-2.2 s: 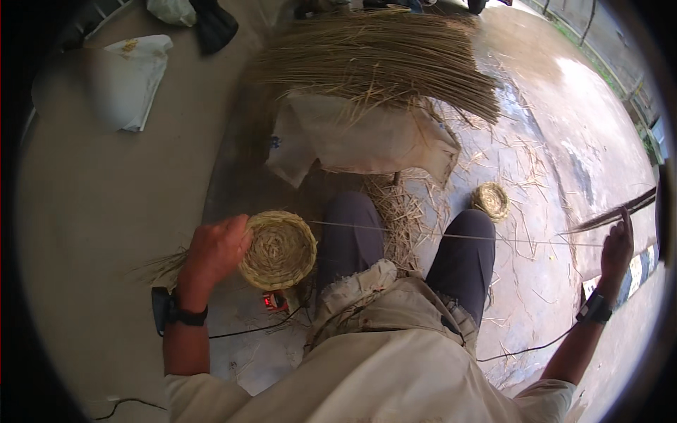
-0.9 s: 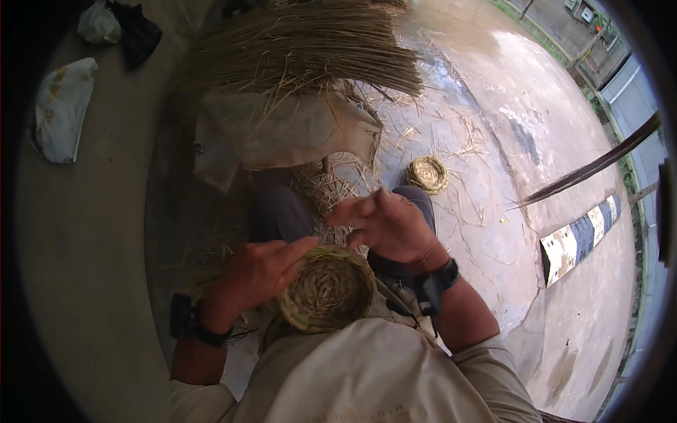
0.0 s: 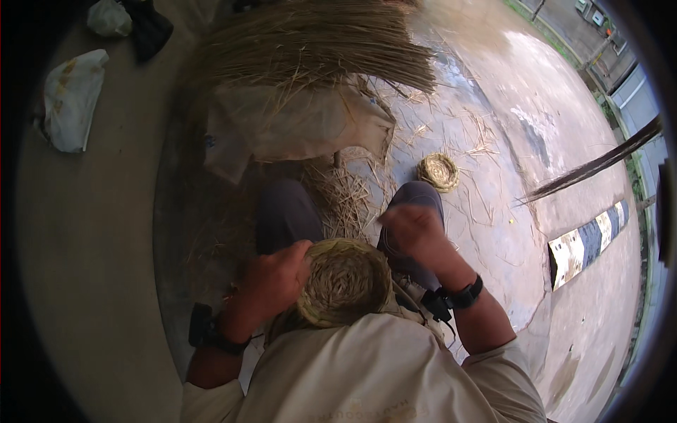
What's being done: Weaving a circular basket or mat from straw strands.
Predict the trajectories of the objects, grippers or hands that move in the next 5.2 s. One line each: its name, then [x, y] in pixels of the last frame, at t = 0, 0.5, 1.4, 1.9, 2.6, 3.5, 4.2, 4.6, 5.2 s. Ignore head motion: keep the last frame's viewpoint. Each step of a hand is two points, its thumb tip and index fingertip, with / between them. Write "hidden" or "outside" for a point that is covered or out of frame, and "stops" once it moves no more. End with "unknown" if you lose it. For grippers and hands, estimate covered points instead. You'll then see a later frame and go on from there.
partly woven straw basket: [342, 281] [343, 270] [331, 256] [336, 260] [330, 249] [344, 279] [187, 248] [322, 282] [332, 278]
long metal needle with thread: hidden hidden [339, 259] [329, 264] [310, 255] [304, 174] [315, 194] [323, 207] hidden
left hand: [309, 263]/[309, 246] [302, 263]/[304, 239] [294, 243]/[289, 236] [300, 250]/[294, 243] [292, 247]/[285, 235] [317, 267]/[315, 250] [159, 237]/[154, 231] [285, 259]/[283, 240] [301, 255]/[317, 224]
right hand: [387, 221]/[384, 223] [307, 346]/[293, 340] [357, 284]/[354, 267] [340, 283]/[342, 275] [329, 285]/[325, 275] [315, 203]/[310, 189] [595, 190]/[594, 175] [362, 234]/[347, 207] [399, 240]/[388, 242]

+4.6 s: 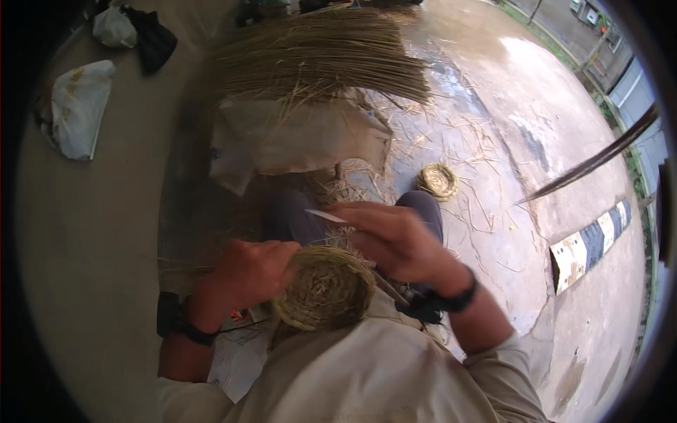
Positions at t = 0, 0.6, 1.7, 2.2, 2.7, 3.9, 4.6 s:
partly woven straw basket: [324, 288] [334, 284] [351, 288] [349, 272] [310, 243] [328, 257] [343, 279]
long metal needle with thread: [325, 216] hidden [406, 168] [324, 342] hidden [314, 256] [310, 172]
left hand: [289, 265]/[286, 248] [304, 263]/[319, 233] [323, 268]/[328, 246] [318, 262]/[313, 248] [275, 233]/[269, 229] [297, 249]/[290, 237] [322, 266]/[320, 251]
right hand: [362, 241]/[348, 216] [398, 248]/[388, 250] [352, 213]/[340, 216] [330, 328]/[318, 324] [526, 226]/[519, 216] [326, 276]/[332, 273] [316, 212]/[320, 206]

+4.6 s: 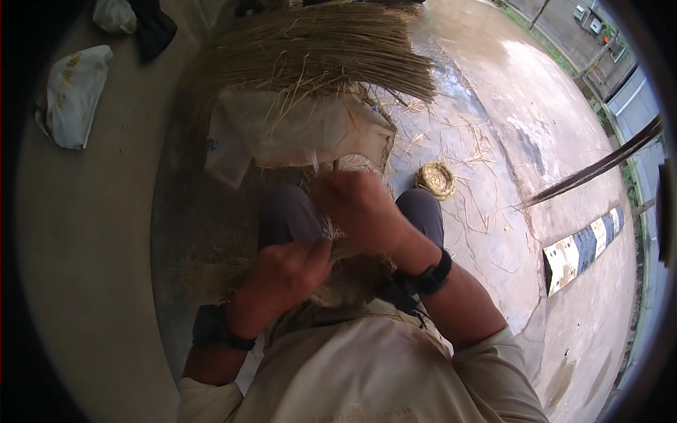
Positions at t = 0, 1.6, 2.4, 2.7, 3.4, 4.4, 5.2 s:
partly woven straw basket: [346, 277] [329, 282] [337, 284] [348, 285] [348, 271] [327, 260] [329, 256]
long metal needle with thread: [315, 167] hidden [352, 237] hidden hidden [326, 255] [320, 250]
left hand: [324, 264]/[323, 248] [302, 259]/[317, 234] [303, 262]/[309, 243] [325, 263]/[328, 244] [323, 257]/[324, 236] [298, 241]/[294, 229] [302, 244]/[296, 228]
right hand: [320, 209]/[325, 202] [380, 246]/[376, 253] [364, 264]/[368, 256] [405, 230]/[399, 238] [331, 335]/[312, 329] [344, 275]/[342, 266] [333, 270]/[335, 269]

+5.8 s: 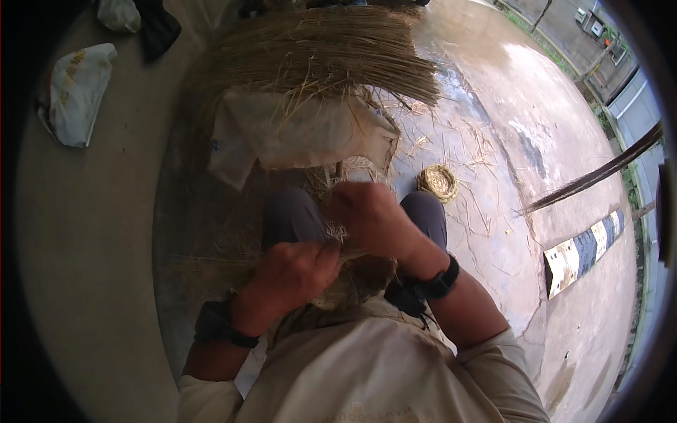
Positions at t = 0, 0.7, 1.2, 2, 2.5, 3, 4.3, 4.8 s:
partly woven straw basket: [350, 278] [205, 248] [331, 286] [338, 289] [347, 286] [346, 273] [340, 260] [338, 257]
long metal needle with thread: [326, 184] [332, 194] [336, 201] hidden hidden [312, 338] [336, 256] [326, 249]
left hand: [334, 262]/[328, 256] [184, 233]/[180, 225] [310, 260]/[314, 232] [318, 265]/[330, 239] [321, 262]/[323, 247] [321, 262]/[322, 240] [310, 244]/[302, 236] [311, 245]/[304, 229]
right hand: [333, 209]/[340, 208] [568, 180]/[561, 168] [359, 232]/[348, 206] [376, 208]/[365, 216] [388, 214]/[375, 218] [322, 329]/[312, 320] [349, 279]/[350, 267] [338, 266]/[340, 265]

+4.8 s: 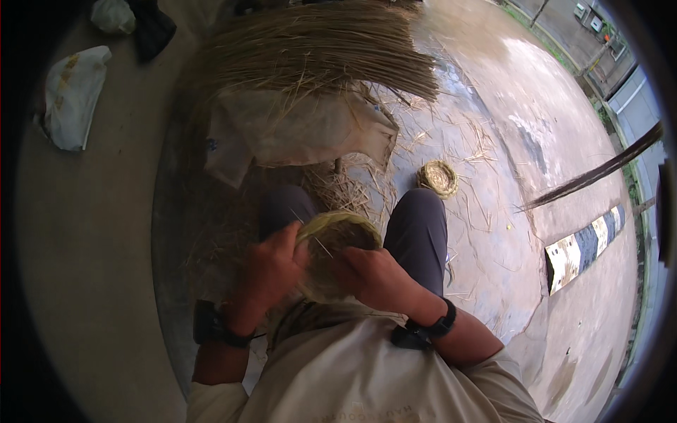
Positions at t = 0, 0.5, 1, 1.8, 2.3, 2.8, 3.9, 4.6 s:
partly woven straw basket: [336, 256] [344, 276] [343, 274] [275, 303] [291, 261] [302, 262] [293, 294] [283, 301]
long metal needle with thread: [324, 249] [321, 208] [332, 167] [410, 231] [325, 261] [390, 213] [485, 214] hidden
left hand: [309, 244]/[301, 228] [318, 260]/[322, 245] [315, 261]/[318, 247] [243, 276]/[238, 274] [260, 238]/[257, 225] [267, 241]/[263, 227] [287, 273]/[268, 268] [273, 277]/[258, 273]
right hand: [336, 265]/[338, 264] [340, 235]/[342, 231] [357, 179]/[342, 174] [503, 176]/[493, 167] [362, 281]/[357, 273] [396, 223]/[398, 244] [486, 217]/[487, 215] [574, 224]/[575, 233]

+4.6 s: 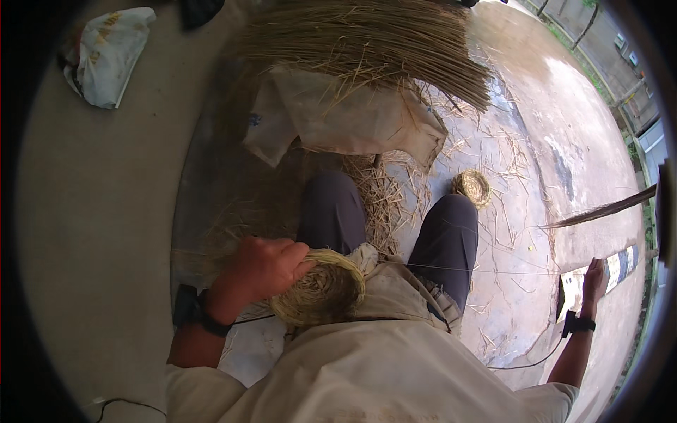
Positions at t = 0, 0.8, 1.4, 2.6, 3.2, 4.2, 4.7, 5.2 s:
partly woven straw basket: [318, 288] [363, 280] [360, 281] [357, 258] [370, 248] [382, 259] [392, 272] [276, 232]
long metal needle with thread: hidden hidden [384, 236] [439, 240] [364, 237] [357, 192] [401, 138] hidden
left hand: [312, 262]/[296, 256] [358, 250]/[372, 229] [345, 250]/[345, 237] [337, 228]/[329, 227] [343, 225]/[338, 214] [358, 238]/[358, 218] [375, 256]/[376, 241] [251, 209]/[245, 200]
right hand: [594, 257]/[593, 265] [443, 241]/[426, 245] [390, 255]/[396, 251] [449, 258]/[441, 246] [380, 267]/[379, 254] [375, 259]/[378, 256] [389, 191]/[393, 185] [580, 193]/[573, 179]

